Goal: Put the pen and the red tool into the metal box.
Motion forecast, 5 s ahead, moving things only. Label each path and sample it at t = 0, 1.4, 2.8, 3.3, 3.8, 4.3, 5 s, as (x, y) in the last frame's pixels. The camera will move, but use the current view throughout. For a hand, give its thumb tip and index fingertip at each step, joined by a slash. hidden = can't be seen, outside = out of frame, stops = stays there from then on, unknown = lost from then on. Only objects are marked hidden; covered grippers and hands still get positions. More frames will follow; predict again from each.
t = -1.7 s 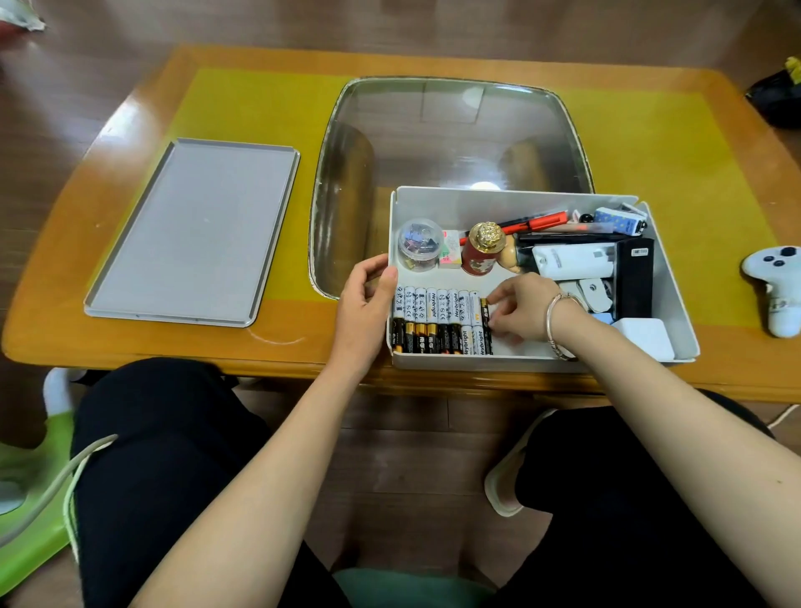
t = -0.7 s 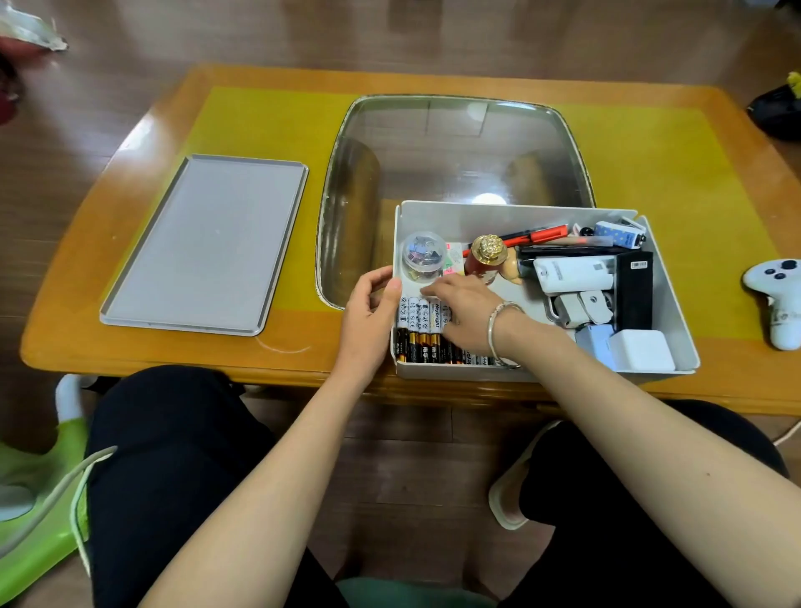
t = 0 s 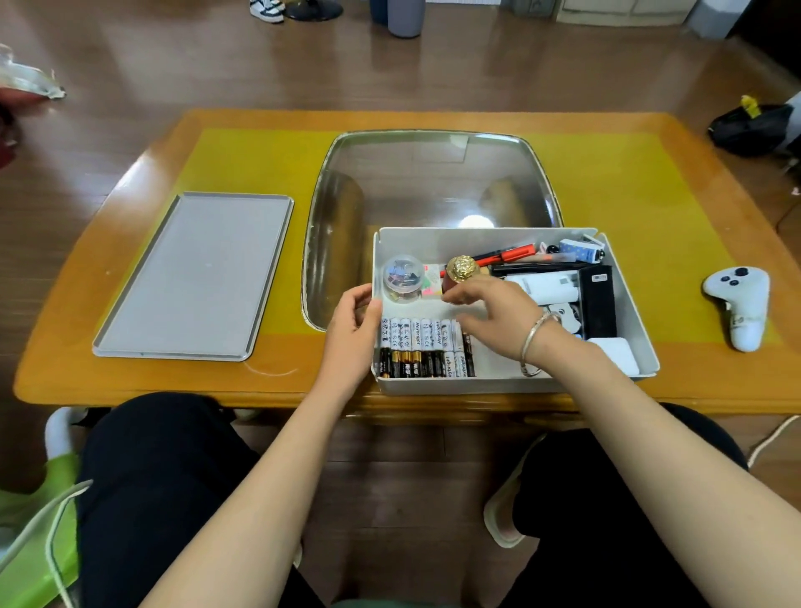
grey retractable pen: (536, 268) (522, 268) (522, 237) (466, 263) (434, 258) (445, 283) (427, 309)
left hand: (378, 299)/(374, 283) (465, 282)/(469, 253) (476, 217)/(482, 218) (446, 266)/(438, 257) (446, 261)/(436, 271) (469, 329)/(448, 308) (455, 344)/(426, 329)
right hand: (458, 312)/(440, 296) (545, 258)/(539, 254) (552, 253)/(552, 225) (501, 268)/(491, 250) (440, 314)/(450, 298) (476, 300)/(477, 292) (470, 305)/(466, 299)

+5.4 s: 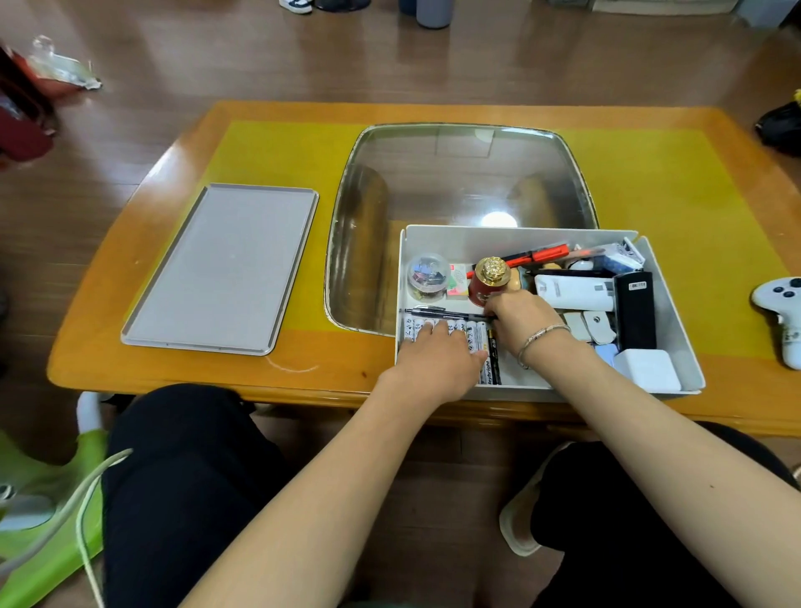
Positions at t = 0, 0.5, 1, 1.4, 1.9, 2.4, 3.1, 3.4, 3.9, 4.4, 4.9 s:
grey retractable pen: hidden hidden hidden hidden hidden (560, 272) (532, 236) (479, 234) (478, 255) (501, 248) (477, 315)
black capped pen: hidden hidden hidden hidden hidden (577, 271) (559, 240) (553, 274) (533, 382) stops
left hand: (482, 348)/(456, 329) (482, 341)/(460, 301) (460, 342)/(454, 303) (459, 345)/(459, 302) (494, 305)/(495, 285) (531, 264)/(534, 254) (488, 222)/(488, 220) (432, 233)/(426, 230) (429, 266)/(424, 260) (486, 316)/(475, 296) (459, 301)/(458, 294)
right hand: (505, 318)/(490, 311) (506, 312)/(485, 307) (504, 312)/(483, 304) (502, 312)/(484, 304) (589, 264)/(570, 260) (563, 282)/(568, 266) (570, 241)/(569, 230) (567, 285)/(567, 272) (547, 277)/(549, 278) (491, 279)/(494, 278) (489, 329)/(488, 314)

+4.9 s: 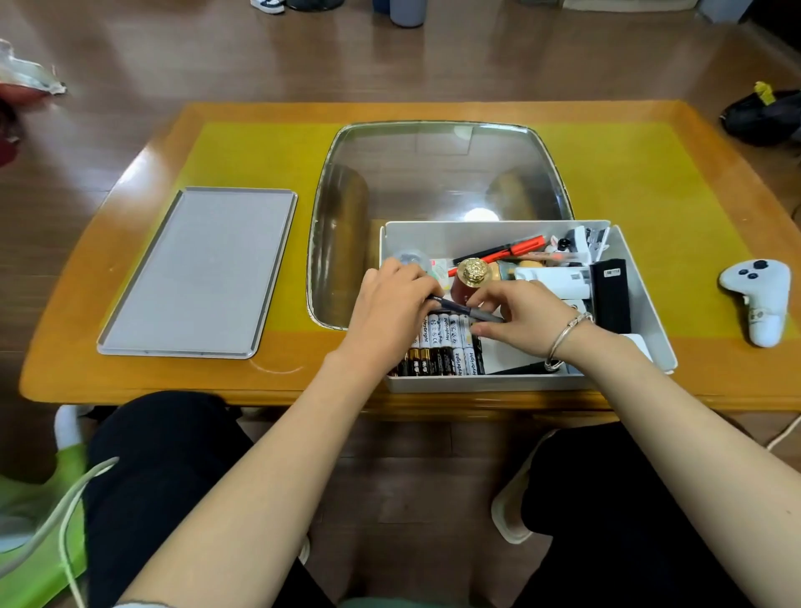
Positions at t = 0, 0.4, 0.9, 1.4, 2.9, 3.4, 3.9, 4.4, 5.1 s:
grey retractable pen: (458, 308) (445, 303) (428, 301) (428, 300) (410, 299) (413, 297) (460, 293) stops
left hand: (440, 295)/(439, 288) (456, 320)/(445, 306) (472, 337)/(439, 306) (474, 342)/(436, 311) (457, 340)/(432, 304) (450, 338)/(427, 303) (449, 337)/(431, 295) (472, 307)/(481, 250) (469, 315)/(478, 250)
right hand: (471, 321)/(469, 307) (476, 302)/(477, 297) (477, 297)/(458, 282) (477, 301)/(463, 294) (435, 289)/(431, 288) (434, 294)/(428, 296) (551, 226)/(548, 222) (542, 231)/(560, 232) (514, 216)/(528, 226)

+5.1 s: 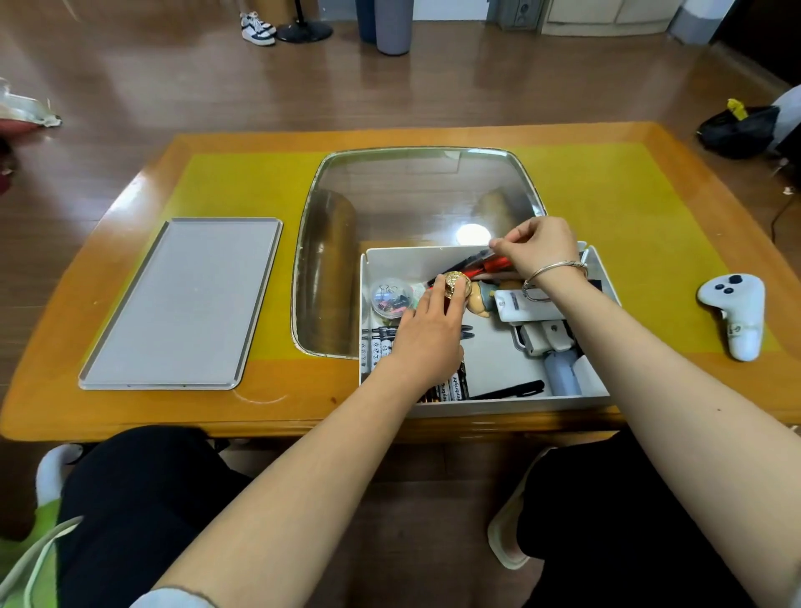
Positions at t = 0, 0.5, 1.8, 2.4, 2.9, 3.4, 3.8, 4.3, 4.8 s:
black and clear gel pen: (473, 261) (516, 244) (412, 325) (397, 325) (414, 324) (436, 324) stops
red pen: (483, 268) (483, 268) (483, 268) (483, 268) (483, 268) (472, 275) (475, 278) (493, 285) (493, 385)
left hand: (451, 338)/(457, 274) (444, 343)/(430, 282) (448, 362)/(412, 326) (446, 364)/(416, 326) (439, 359)/(418, 312) (410, 306)/(411, 283) (413, 309)/(414, 284) (409, 302)/(416, 283) (426, 303)/(425, 274)
right hand: (491, 240)/(504, 250) (546, 195)/(562, 184) (433, 306)/(435, 305) (432, 311)/(426, 311) (435, 301)/(435, 298) (501, 252)/(517, 253) (492, 276)/(501, 271) (530, 269)/(514, 272) (502, 276)/(504, 273)

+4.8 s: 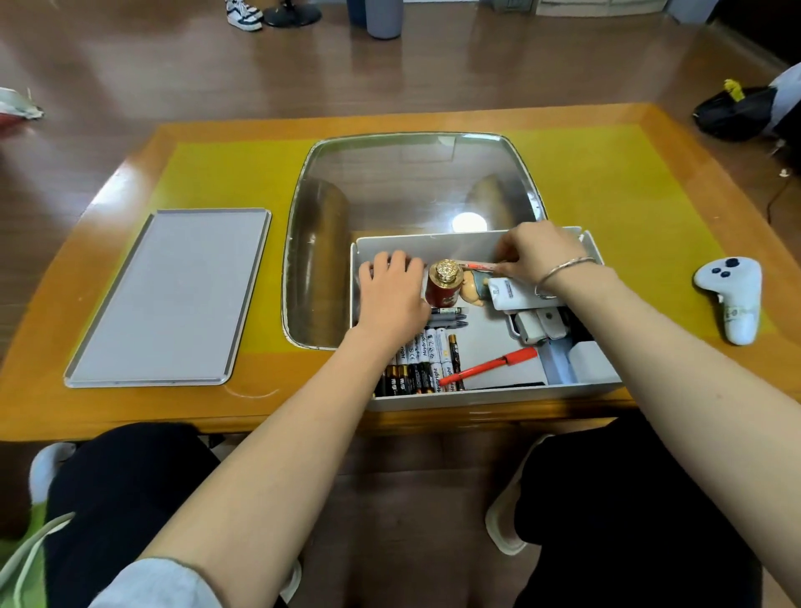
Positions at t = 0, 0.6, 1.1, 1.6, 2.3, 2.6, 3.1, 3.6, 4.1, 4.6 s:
pink pencil with clear cap: (479, 266) (493, 252) (448, 357) (448, 357) (453, 372) (450, 372) (444, 324) (434, 313) (407, 308) (399, 310)
left hand: (419, 293)/(418, 263) (443, 284)/(431, 248) (405, 294)/(394, 263) (403, 286)/(394, 257) (413, 296)/(401, 270) (410, 309)/(406, 297) (425, 316)/(420, 308) (408, 316)/(409, 300) (448, 348)/(412, 313) (449, 350)/(410, 311)
right hand: (495, 264)/(498, 261) (509, 270)/(502, 260) (453, 325)/(458, 305) (439, 290)/(440, 253) (466, 352)/(460, 342) (474, 369)/(473, 367) (455, 328)/(458, 315) (463, 318)/(465, 308) (446, 304)/(453, 298) (483, 349)/(478, 339)

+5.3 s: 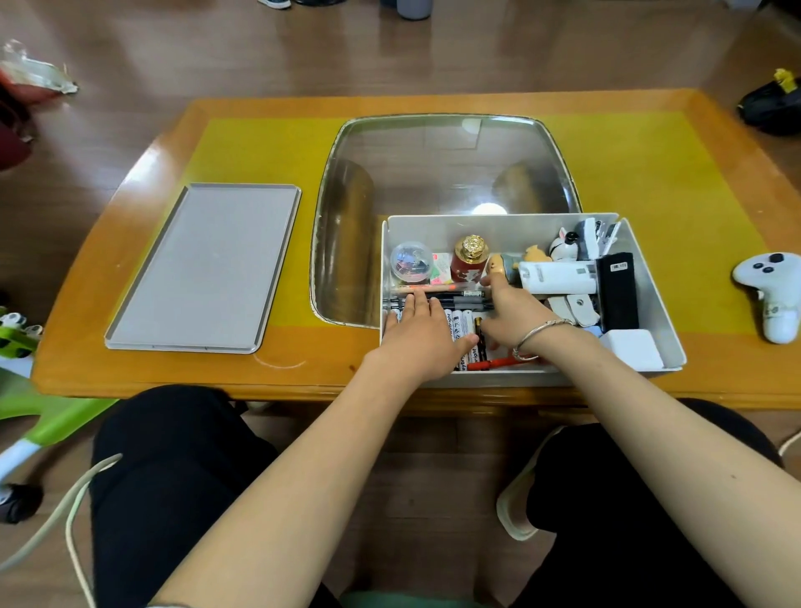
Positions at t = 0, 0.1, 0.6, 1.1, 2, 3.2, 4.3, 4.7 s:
red pen: (503, 362) (503, 362) (506, 363) (502, 328) (493, 272) (458, 291) stops
left hand: (472, 332)/(430, 291) (472, 331)/(429, 291) (470, 334)/(431, 291) (470, 319)/(444, 278) (482, 314)/(467, 309) (465, 333)/(442, 304) (464, 306)/(467, 291) (441, 292)/(436, 286)
right hand: (484, 320)/(484, 279) (481, 322)/(480, 279) (509, 354)/(500, 343) (512, 339)/(510, 333) (485, 277)/(479, 275) (514, 349)/(515, 336) (491, 314)/(478, 310) (500, 309)/(496, 293)

